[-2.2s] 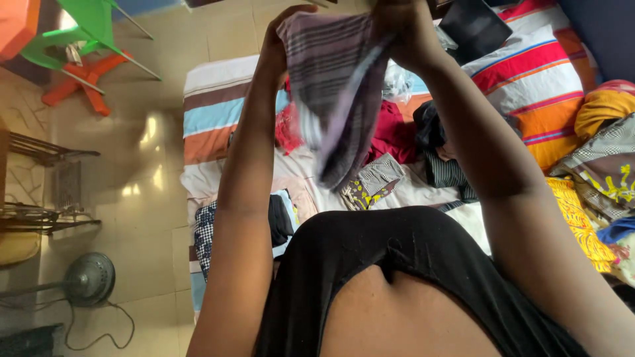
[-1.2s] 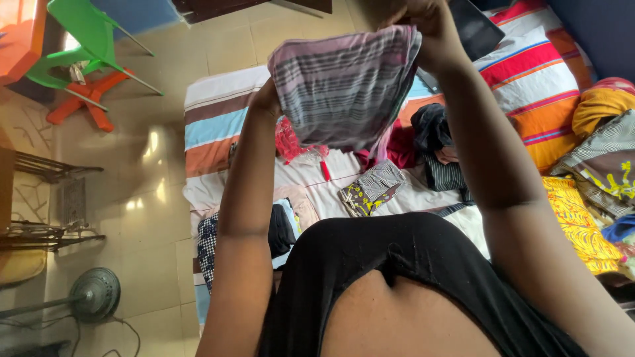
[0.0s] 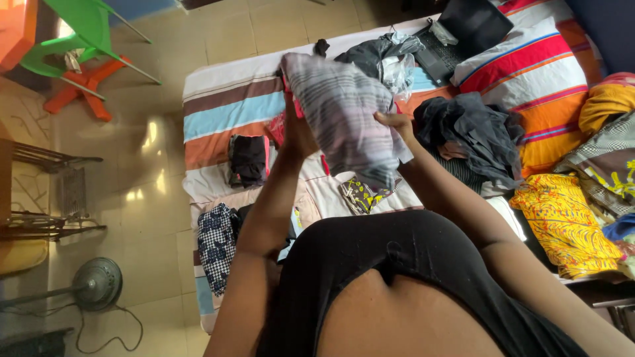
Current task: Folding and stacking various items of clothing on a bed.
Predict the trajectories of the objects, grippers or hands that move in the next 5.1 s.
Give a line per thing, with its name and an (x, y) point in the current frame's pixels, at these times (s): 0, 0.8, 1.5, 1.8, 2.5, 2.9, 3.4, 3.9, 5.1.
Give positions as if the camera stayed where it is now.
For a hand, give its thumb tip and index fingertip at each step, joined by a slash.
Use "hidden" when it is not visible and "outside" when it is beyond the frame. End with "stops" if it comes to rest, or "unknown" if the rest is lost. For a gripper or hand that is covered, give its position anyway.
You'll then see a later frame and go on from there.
pink and grey striped garment: (345, 117) (351, 103) (355, 96) (352, 111) (327, 145) (312, 192) (305, 275) (272, 283) (380, 212)
left hand: (281, 85)/(294, 73) (311, 82)/(312, 63) (302, 82)/(318, 74) (314, 105)/(323, 98) (292, 153)/(289, 131) (275, 199)/(273, 191) (295, 296)/(300, 286) (277, 308)/(277, 301) (362, 221)/(358, 210)
right hand: (379, 114)/(365, 116) (384, 112)/(384, 101) (400, 41)/(378, 52) (407, 73)/(374, 86) (371, 150)/(368, 129) (345, 169)/(337, 169) (318, 255)/(314, 253) (277, 267)/(265, 256) (403, 211)/(403, 200)

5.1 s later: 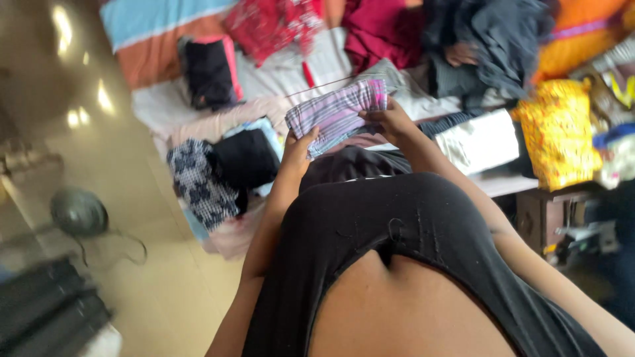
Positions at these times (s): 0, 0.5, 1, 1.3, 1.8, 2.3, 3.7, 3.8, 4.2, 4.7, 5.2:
pink and grey striped garment: (337, 116) (400, 93) (400, 85) (372, 95) (315, 108) (232, 120) (231, 131) (233, 134) (225, 133) (209, 141) (224, 123)
folded black garment: (245, 159) (245, 159) (245, 159) (245, 159) (245, 159) (245, 159) (282, 135) (281, 137) (270, 133) (262, 129) (298, 77)
left hand: (317, 128)/(312, 114) (370, 104)/(370, 91) (379, 104)/(372, 87) (355, 119)/(345, 105) (306, 137)/(300, 130) (253, 142)/(240, 138) (240, 143)/(229, 142) (240, 147)/(229, 148) (229, 150)/(230, 147) (210, 163)/(213, 154) (231, 135)/(223, 129)
right hand: (364, 114)/(364, 99) (421, 99)/(420, 97) (417, 96)/(420, 92) (391, 103)/(390, 91) (333, 106)/(328, 95) (248, 101)/(226, 87) (265, 142)/(273, 136) (263, 144)/(270, 136) (247, 140)/(254, 121) (260, 121)/(259, 128) (308, 77)/(300, 85)

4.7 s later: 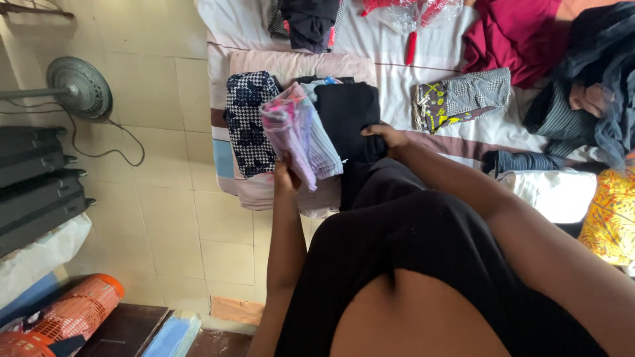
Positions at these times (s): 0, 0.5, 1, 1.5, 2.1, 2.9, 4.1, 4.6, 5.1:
pink and grey striped garment: (299, 134) (317, 107) (323, 113) (322, 85) stops
folded black garment: (349, 121) (430, 89) (411, 99) (360, 125) (324, 129) (322, 118) (341, 99) stops
left hand: (285, 151)/(290, 136) (315, 117)/(308, 102) (322, 122)/(309, 109) (316, 128)/(328, 122) (296, 127)/(301, 121) (339, 129)/(321, 106) (371, 142)/(363, 107) (374, 150)/(364, 113) (409, 132)/(399, 92)
right hand: (363, 133)/(355, 136) (448, 112)/(428, 108) (432, 123)/(415, 114) (382, 144)/(371, 134) (333, 147)/(338, 115) (337, 141)/(346, 119) (447, 157)/(440, 148) (514, 187)/(555, 182) (516, 169)/(563, 160)

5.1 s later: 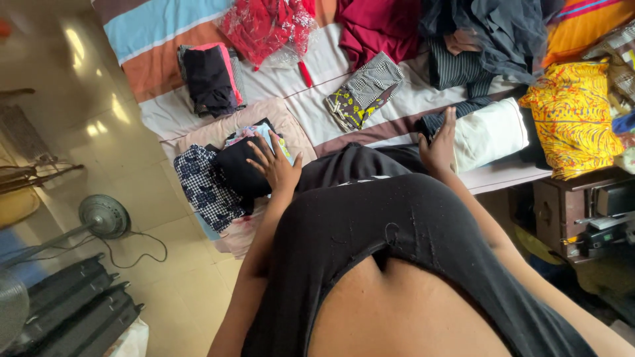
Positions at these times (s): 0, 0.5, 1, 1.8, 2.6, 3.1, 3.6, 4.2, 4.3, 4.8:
grey and yellow patterned cloth: (364, 91) (364, 91) (350, 77) (300, 86) outside stops
black shorts with sheer mesh: (488, 35) (488, 35) (488, 35) (488, 35) (474, 12) (318, 46) (347, 22) outside outside (405, 35)
left hand: (302, 153)/(267, 130) (291, 143)/(292, 143) (278, 137)/(281, 148) (311, 141)/(313, 140) (311, 166)/(311, 160) (324, 110)/(320, 96) (288, 83)/(318, 54) (302, 100)/(283, 73) (344, 112)/(325, 70) (225, 69)/(221, 47)
right hand: (421, 135)/(448, 107) (410, 106)/(412, 110) (367, 64)/(372, 68) (321, 74)/(320, 56) (491, 61)/(495, 46) (312, 123)/(307, 120) (438, 47)/(448, 49) (475, 12)/outside (488, 10)/outside outside

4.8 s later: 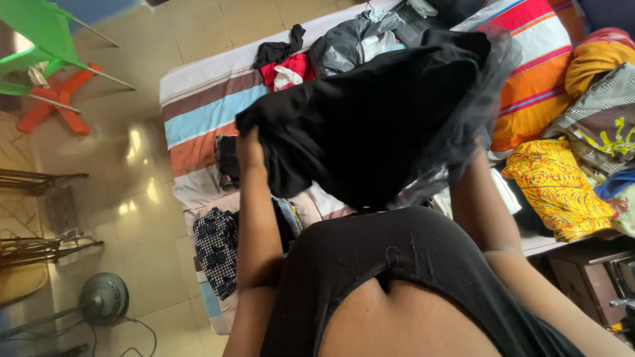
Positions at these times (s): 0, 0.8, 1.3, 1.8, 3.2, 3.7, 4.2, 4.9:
black shorts with sheer mesh: (382, 119) (315, 116) (292, 126) (349, 146) (344, 92) (333, 165) (347, 104) (307, 130)
left hand: (256, 124)/(255, 116) (285, 84)/(300, 68) (175, 110)/(189, 96) (332, 176)/(313, 133) (257, 111)/(261, 96) (252, 111)/(251, 92) (220, 89)/(223, 78) (148, 128)/(128, 103)
right hand: (466, 67)/(471, 55) (356, 156)/(352, 153) (376, 145)/(368, 121) (398, 113)/(385, 90) (463, 43)/(436, 33) (425, 80)/(424, 84) outside/(469, 6) (461, 76)/(450, 65)

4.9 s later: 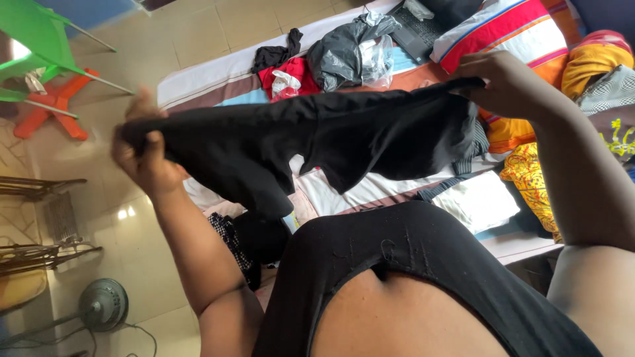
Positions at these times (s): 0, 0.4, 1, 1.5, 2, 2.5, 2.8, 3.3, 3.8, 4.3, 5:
black shorts with sheer mesh: (317, 139) (326, 133) (344, 129) (351, 112) (362, 123) (336, 134) (335, 144) (330, 125) (346, 133) (354, 166) (355, 171)
left hand: (162, 133)/(144, 110) (171, 88)/(162, 77) (193, 17)/(203, 6) (310, 63)/(315, 39) (297, 119)/(305, 105) (293, 113)/(313, 105) (295, 112)/(302, 106) (284, 77)/(277, 62) (326, 153)/(322, 128) (320, 172)/(328, 161) (321, 193)/(325, 164)
right hand: (463, 93)/(453, 83) (437, 38)/(438, 43) (361, 72)/(342, 49) (383, 36)/(369, 12) (392, 40)/(390, 26) (357, 115)/(346, 78) (371, 140)/(342, 109) (359, 81)/(344, 90) (374, 90)/(351, 98) (386, 96)/(361, 95) (370, 133)/(355, 136)

